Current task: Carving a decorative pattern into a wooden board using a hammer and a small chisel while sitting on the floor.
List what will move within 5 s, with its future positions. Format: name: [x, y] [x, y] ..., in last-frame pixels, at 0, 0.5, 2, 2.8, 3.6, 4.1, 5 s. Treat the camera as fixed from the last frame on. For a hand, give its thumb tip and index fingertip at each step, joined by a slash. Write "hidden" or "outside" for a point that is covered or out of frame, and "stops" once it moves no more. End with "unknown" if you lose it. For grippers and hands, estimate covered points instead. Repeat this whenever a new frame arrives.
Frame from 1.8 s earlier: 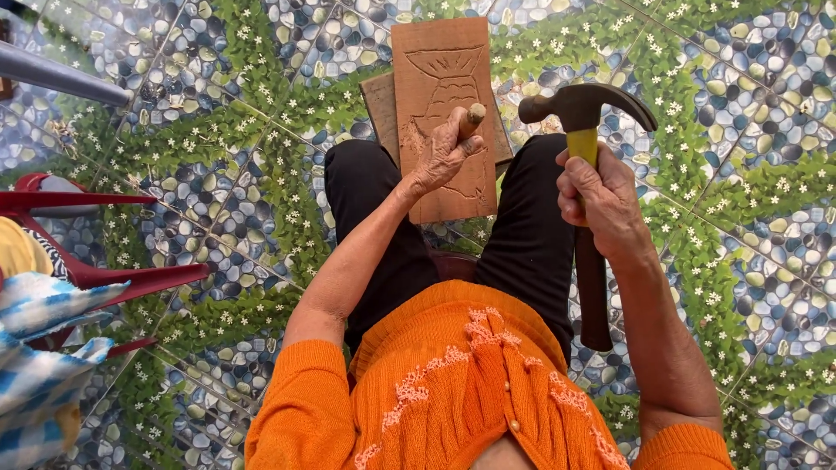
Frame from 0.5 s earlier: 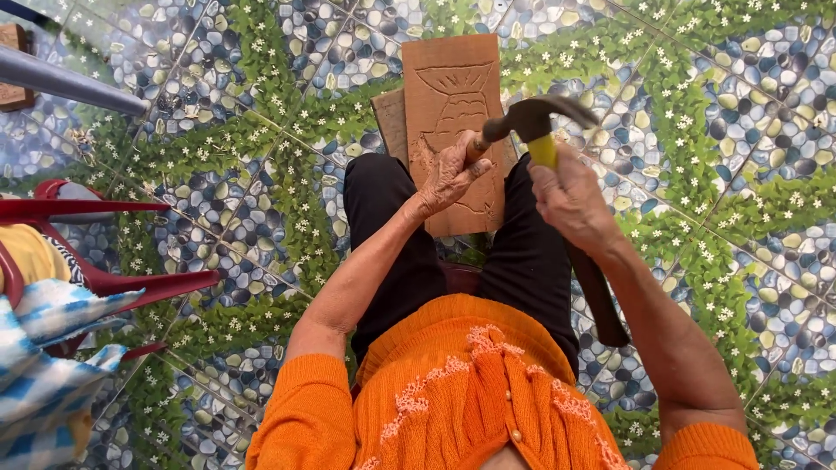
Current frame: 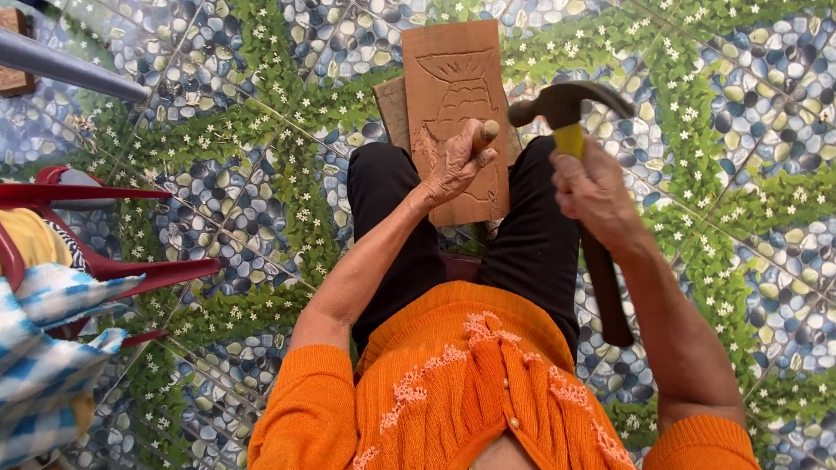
claw hammer with yellow and black handle: [570, 145] [593, 138] [621, 144] [569, 172] [556, 170] [552, 170] [578, 177]
left hand: [494, 154]/[491, 142] [493, 149]/[480, 146] [501, 151]/[484, 161] stops
right hand: [567, 149]/[555, 155] [580, 153]/[573, 153] [603, 152]/[586, 155] [567, 175]/[553, 180] [565, 175]/[563, 177] [557, 177]/[550, 179] [581, 183]/[557, 185]

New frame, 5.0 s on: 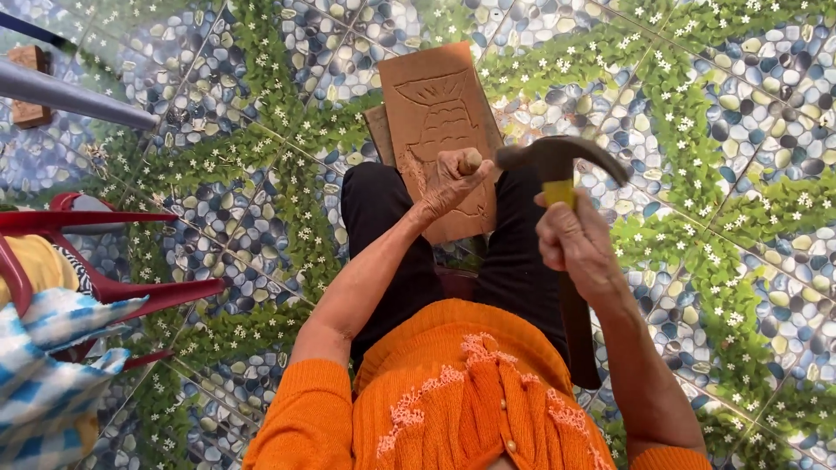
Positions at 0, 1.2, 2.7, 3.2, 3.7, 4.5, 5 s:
claw hammer with yellow and black handle: [559, 196] [634, 156] [597, 197] [597, 197] [576, 204] [494, 208] [546, 198]
small wooden-handled chisel: [464, 164] [457, 168] [493, 184] [422, 145] [435, 154] [408, 146] [443, 156]
left hand: [487, 167]/[470, 178] [482, 163]/[456, 175] [516, 180]/[508, 181] [456, 136]/[442, 153] [466, 147]/[454, 160] [441, 131]/[428, 151] [472, 150]/[459, 166]
right hand: [561, 202]/[539, 204] [610, 169]/[593, 161] [588, 201]/[574, 202] [588, 202]/[573, 203] [568, 210]/[555, 210] [496, 214]/[492, 220] [542, 209]/[529, 206]

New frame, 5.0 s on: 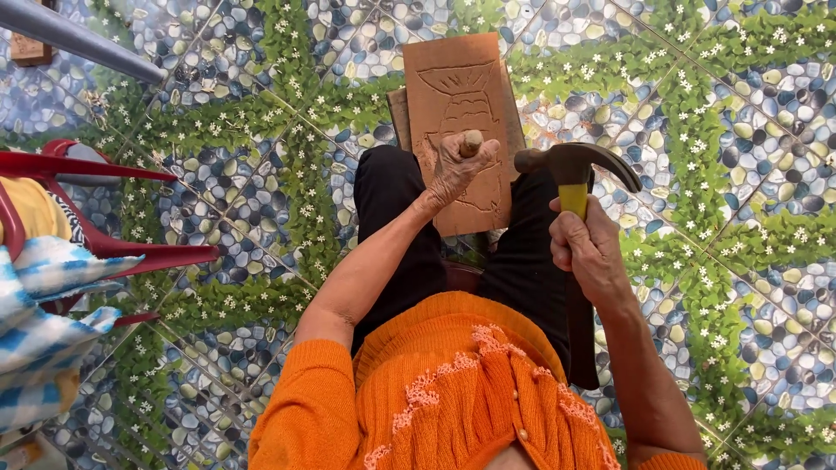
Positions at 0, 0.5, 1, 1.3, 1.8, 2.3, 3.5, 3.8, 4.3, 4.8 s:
claw hammer with yellow and black handle: [572, 201] [573, 197] [572, 161] [610, 160] [617, 182] [614, 187] [662, 174] [569, 171] [578, 165] [660, 202]
small wooden-handled chisel: [466, 146] [472, 148] [481, 155] [487, 157] [503, 152] [478, 149] [484, 149] [489, 156] [489, 151] [511, 140]
left hand: [497, 143]/[481, 158] [503, 144]/[482, 159] [510, 155]/[493, 166] [513, 154]/[488, 164] [526, 148]/[513, 161] [509, 150]/[489, 163] [510, 146]/[478, 156] [515, 152]/[500, 163] [515, 150]/[487, 161] [527, 140]/[511, 150]
right hand: [567, 211]/[552, 207] [568, 207]/[552, 201] [569, 171]/[563, 172] [598, 166]/[593, 168] [606, 190]/[590, 189] [605, 193]/[589, 193] [644, 184]/[628, 179] [574, 172]/[569, 172] [566, 177]/[567, 187] [639, 208]/[629, 212]

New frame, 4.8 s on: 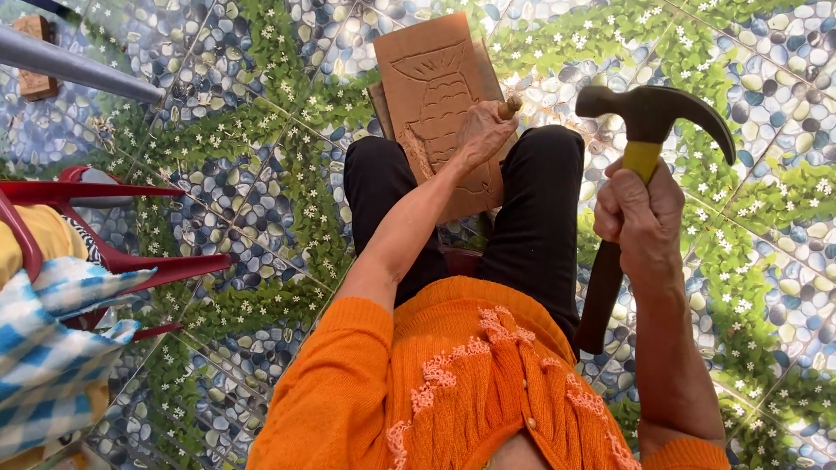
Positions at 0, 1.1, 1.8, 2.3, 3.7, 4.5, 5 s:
claw hammer with yellow and black handle: [640, 162] [619, 139] [608, 177] [605, 171] [617, 125] [592, 109] [564, 134]
small wooden-handled chisel: [496, 119] [462, 140] [499, 130] [433, 121] [455, 129] [450, 132] [464, 127]
left hand: [512, 117]/[497, 129] [489, 132]/[474, 146] [517, 132]/[512, 134] [465, 110]/[447, 131] [481, 124]/[457, 137] [479, 125]/[462, 142] [492, 125]/[479, 136]
right hand: [619, 170]/[610, 176] [588, 145]/[580, 144] [594, 183]/[581, 185] [592, 179]/[579, 181] [587, 136]/[576, 137] [569, 120]/[556, 128] [551, 141]/[538, 152]

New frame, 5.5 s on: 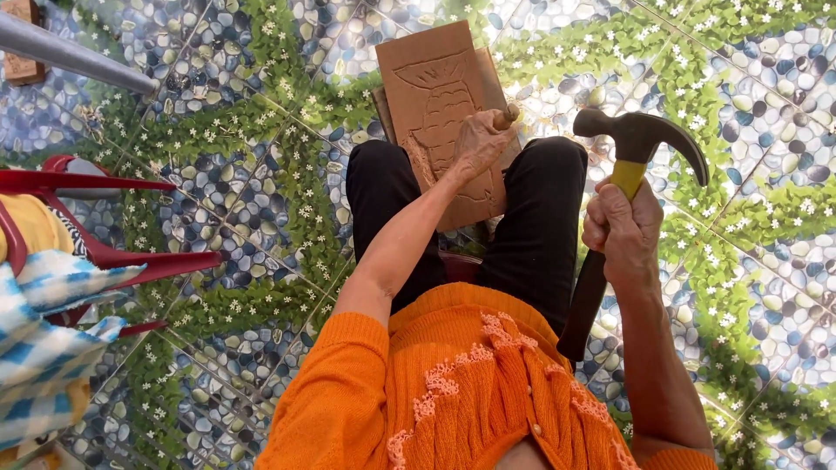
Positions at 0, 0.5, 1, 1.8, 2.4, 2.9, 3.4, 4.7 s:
claw hammer with yellow and black handle: [626, 180] [586, 163] [533, 159] [603, 139] [614, 165] [606, 180] [582, 166] [664, 196]
small wooden-handled chisel: [494, 125] [466, 138] [464, 141] [462, 143] [493, 126] [456, 133] [453, 148] [462, 124]
left hand: [514, 129]/[509, 129] [492, 134]/[476, 147] [491, 134]/[475, 148] [487, 143]/[470, 154] [511, 132]/[501, 139] [487, 132]/[472, 144] [482, 145]/[464, 158] [489, 122]/[461, 135]
right hand: [614, 185]/[599, 187] [561, 172]/[551, 170] [544, 155]/[540, 164] [577, 146]/[583, 148] [600, 172]/[582, 183] [594, 183]/[583, 194] [557, 167]/[548, 172] [641, 198]/[634, 214]

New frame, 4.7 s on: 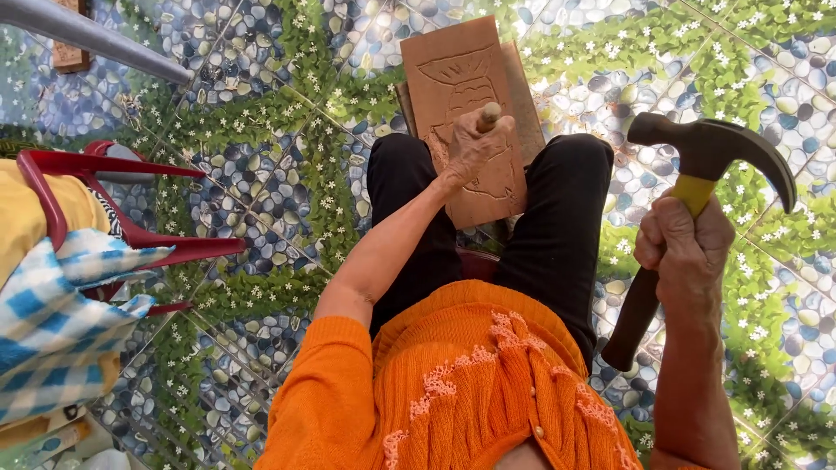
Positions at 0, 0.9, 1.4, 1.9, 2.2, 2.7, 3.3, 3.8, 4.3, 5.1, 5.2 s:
claw hammer with yellow and black handle: [691, 196] [656, 193] [574, 152] [618, 167] [549, 186] [564, 181] [613, 189] [702, 218] [621, 210] [622, 204] [613, 201]
small wooden-handled chisel: [482, 123] [473, 141] [469, 159] [475, 162] [474, 158] [471, 164] [481, 156] [508, 139] [455, 144] [462, 151] [467, 157]
left hand: [509, 121]/[481, 134] [502, 136]/[469, 150] [501, 151]/[482, 168] [504, 156]/[485, 173] [504, 159]/[483, 170] [499, 154]/[484, 170] [511, 151]/[491, 167] [533, 137]/[509, 151] [486, 135]/[459, 156] [493, 144]/[477, 161] [498, 150]/[482, 165]
right hand: [666, 198]/[659, 214] [633, 198]/[628, 210] [568, 159]/[566, 170] [598, 171]/[594, 181] [528, 196]/[546, 204] [543, 188]/[549, 204] [593, 190]/[586, 209] [671, 218]/[667, 231] [605, 212]/[595, 228] [604, 206]/[590, 218] [587, 203]/[577, 213]

